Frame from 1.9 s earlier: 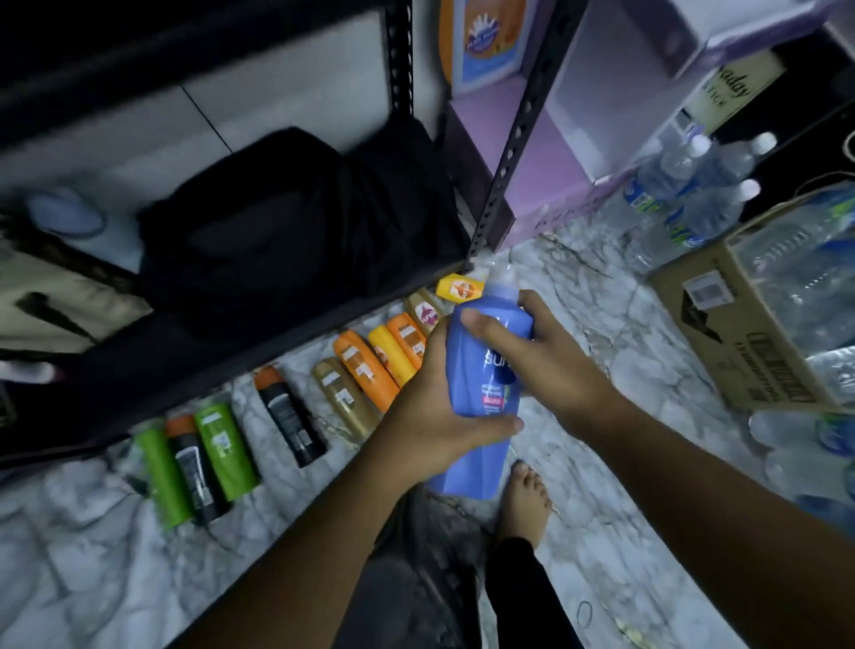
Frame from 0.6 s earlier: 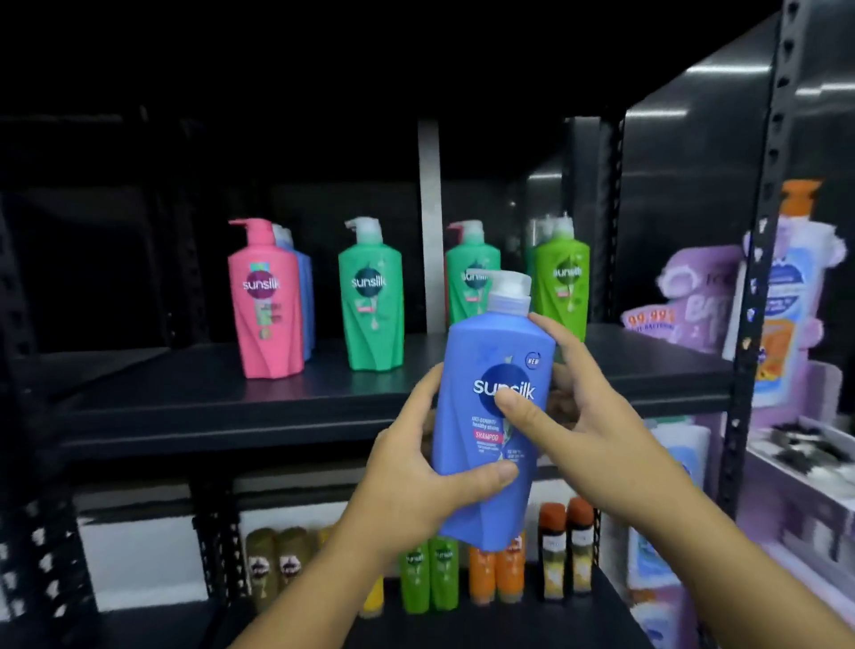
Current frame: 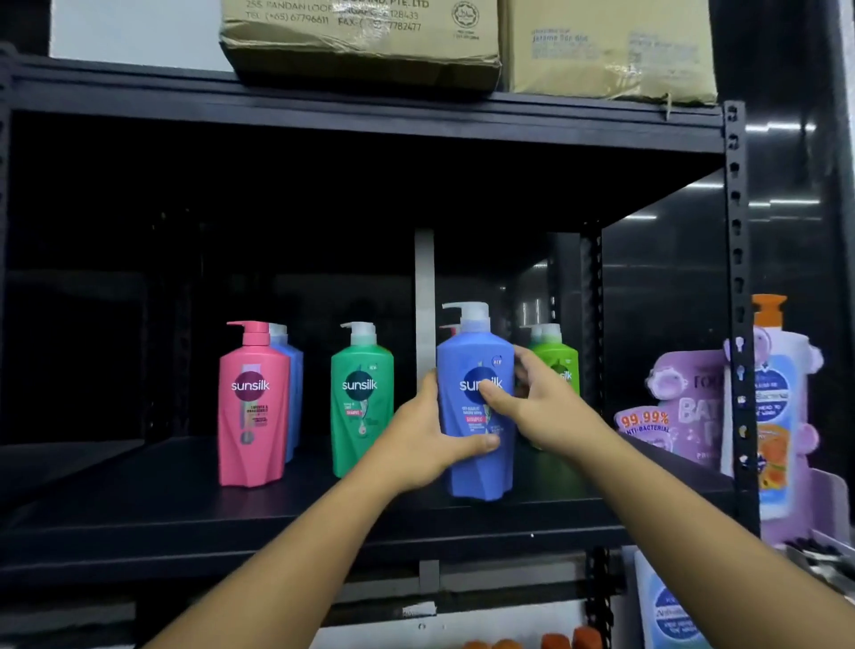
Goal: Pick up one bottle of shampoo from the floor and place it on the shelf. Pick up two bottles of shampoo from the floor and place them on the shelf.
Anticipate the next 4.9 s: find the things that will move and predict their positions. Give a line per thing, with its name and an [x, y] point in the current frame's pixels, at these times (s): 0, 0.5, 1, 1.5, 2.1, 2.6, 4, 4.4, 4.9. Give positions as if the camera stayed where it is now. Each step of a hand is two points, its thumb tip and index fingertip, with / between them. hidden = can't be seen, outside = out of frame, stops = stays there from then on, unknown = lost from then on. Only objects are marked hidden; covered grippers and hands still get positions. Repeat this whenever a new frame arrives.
left hand: [501, 442]/[467, 377] [481, 450]/[463, 389] [470, 444]/[461, 404] [461, 449]/[457, 395] [455, 444]/[445, 410] [449, 463]/[439, 456] outside outside outside
right hand: [480, 388]/[489, 354] [480, 439]/[478, 421] [481, 464]/[486, 416] [488, 460]/[491, 420] [488, 455]/[496, 446] [489, 459]/[490, 465] outside outside outside

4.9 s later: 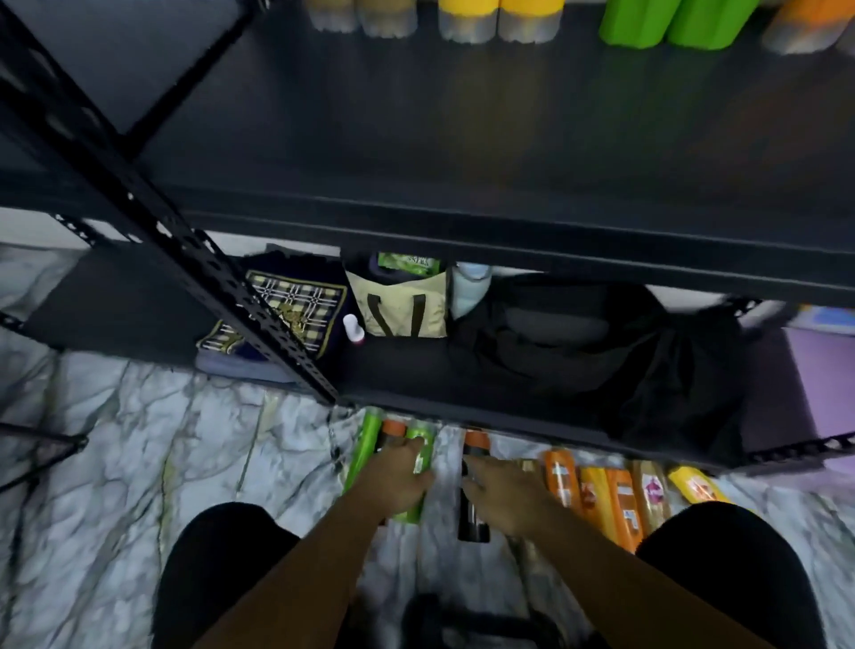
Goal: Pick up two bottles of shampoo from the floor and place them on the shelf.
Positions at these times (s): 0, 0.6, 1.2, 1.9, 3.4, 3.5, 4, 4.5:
black Shayla bottle with orange cap: [390, 439] [390, 439] [386, 462] [404, 478] [415, 469] [414, 467] [426, 419] [401, 254]
green Sunsilk bottle: [417, 468] [417, 468] [417, 468] [419, 478] [448, 478] [452, 477] [468, 438] [506, 300]
left hand: [433, 472]/[419, 450] [410, 484]/[399, 463] [390, 488]/[384, 475] [406, 466]/[398, 460] [421, 496]/[416, 473] [420, 494]/[415, 475] [436, 435]/[423, 406] [390, 218]/[357, 104]
right hand: [464, 480]/[464, 464] [441, 478]/[441, 448] [419, 481]/[424, 460] [412, 454]/[417, 451] [448, 493]/[452, 463] [451, 492]/[452, 463] [462, 429]/[470, 403] [524, 190]/[522, 119]

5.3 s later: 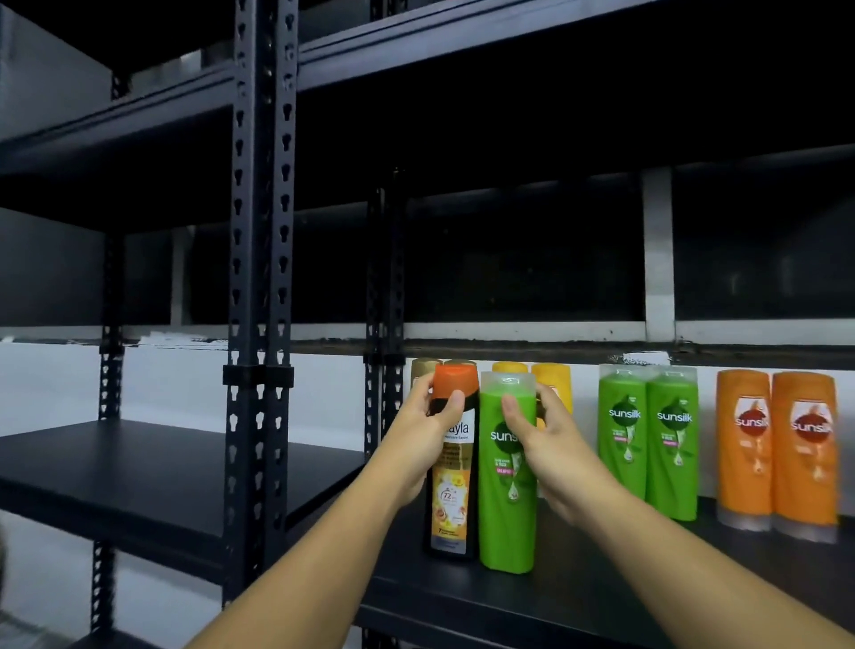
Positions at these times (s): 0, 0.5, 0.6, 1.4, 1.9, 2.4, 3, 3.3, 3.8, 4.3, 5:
black Shayla bottle with orange cap: [454, 459] [446, 454] [440, 450] [415, 424] stops
green Sunsilk bottle: [508, 471] [492, 463] [483, 458] [456, 433] stops
left hand: [466, 391]/[457, 369] [457, 498]/[448, 449] [449, 493]/[441, 449] [419, 463]/[409, 437] [421, 463]/[411, 435] [425, 463]/[414, 439] [415, 500]/[394, 470] [413, 525]/[393, 539] outside/[451, 636] outside outside
right hand: [495, 392]/[506, 373] [485, 524]/[492, 492] [476, 514]/[485, 485] [450, 478]/[468, 457] [450, 484]/[470, 456] [447, 485]/[469, 457] [441, 495]/[463, 506] [430, 528]/[434, 526] outside outside outside

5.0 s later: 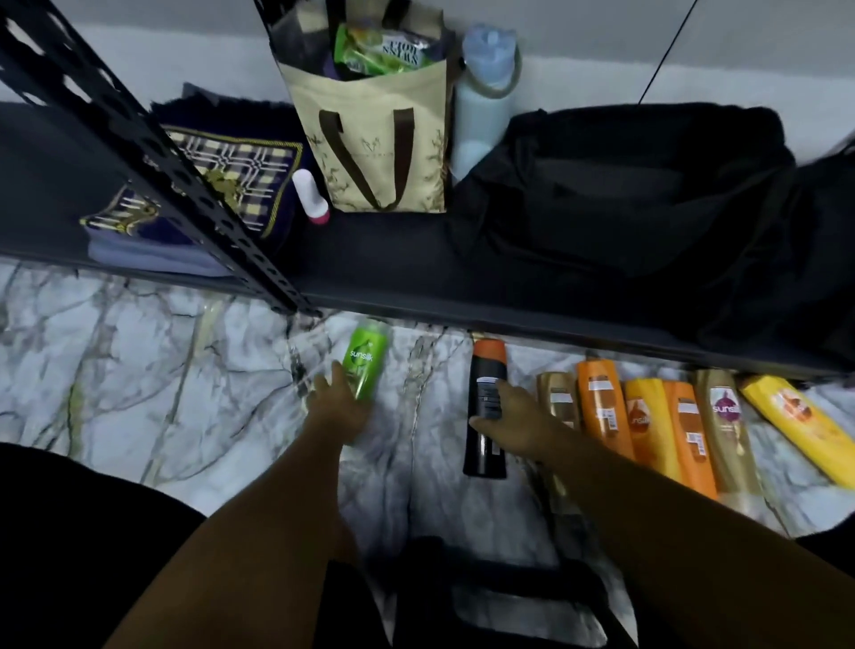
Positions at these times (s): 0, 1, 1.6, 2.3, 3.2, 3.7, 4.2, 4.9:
green Sunsilk bottle: [359, 372] [454, 433] [460, 392] [472, 422] [476, 449] [482, 388] hidden hidden
black Shayla bottle with orange cap: [486, 408] [496, 423] [501, 394] [519, 426] [517, 453] [529, 411] hidden hidden
left hand: [372, 399]/[333, 360] [470, 447]/[447, 414] [471, 417]/[461, 369] [473, 445]/[470, 409] [476, 456]/[467, 422] [496, 345]/[482, 315] unknown
right hand: [471, 426]/[484, 399] [475, 431]/[519, 389] [493, 393]/[486, 374] [502, 454]/[502, 413] [517, 458]/[513, 414] [521, 357]/[541, 335] unknown

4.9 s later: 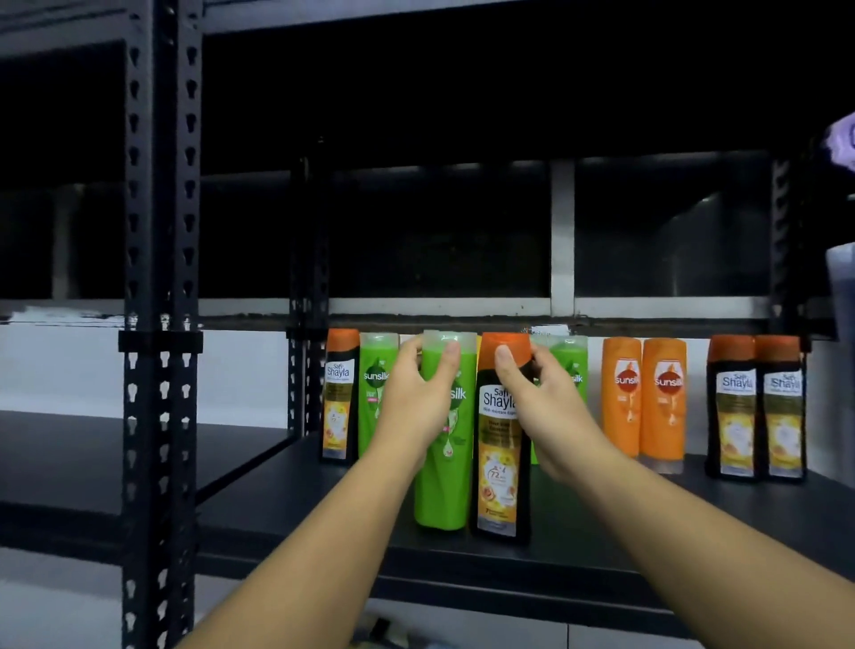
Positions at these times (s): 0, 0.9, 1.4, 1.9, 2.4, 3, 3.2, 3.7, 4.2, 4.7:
green Sunsilk bottle: [446, 431] [437, 410] [430, 403] [427, 401] stops
black Shayla bottle with orange cap: [502, 436] [481, 410] [476, 404] [471, 403] [469, 404] [463, 399] stops
left hand: [455, 336]/[426, 323] [451, 436]/[433, 403] [439, 436]/[423, 397] [431, 438]/[406, 393] [428, 444]/[404, 408] [440, 493]/[427, 476] [459, 513]/[441, 526] outside outside outside
right hand: [497, 345]/[494, 343] [468, 451]/[477, 428] [476, 459]/[478, 423] [470, 458]/[476, 434] [462, 453]/[489, 455] [469, 493]/[486, 495] [486, 516]/[491, 519] outside outside outside

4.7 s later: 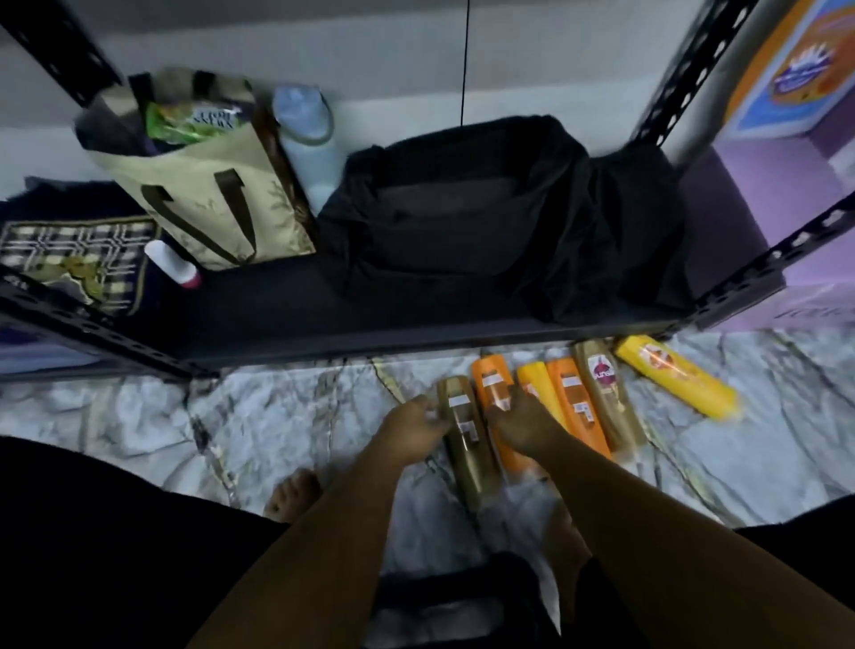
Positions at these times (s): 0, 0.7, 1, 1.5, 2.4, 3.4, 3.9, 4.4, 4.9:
gold Sunsilk bottle: [469, 442] [447, 451] [430, 453] [416, 422] [406, 440] [394, 437] [356, 311] hidden hidden
orange Sunsilk bottle: [504, 415] [478, 449] [469, 453] [460, 426] [440, 425] [445, 430] [453, 295] hidden hidden
left hand: [449, 419]/[443, 405] [450, 458]/[441, 420] [449, 448]/[441, 414] [421, 445]/[425, 410] [404, 461]/[404, 434] [405, 446]/[394, 418] [361, 245]/[325, 200] unknown
right hand: [488, 409]/[498, 403] [448, 433]/[468, 420] [455, 435]/[451, 415] [453, 439]/[448, 407] [444, 442]/[436, 404] [437, 437]/[442, 405] [452, 195]/[458, 188] unknown

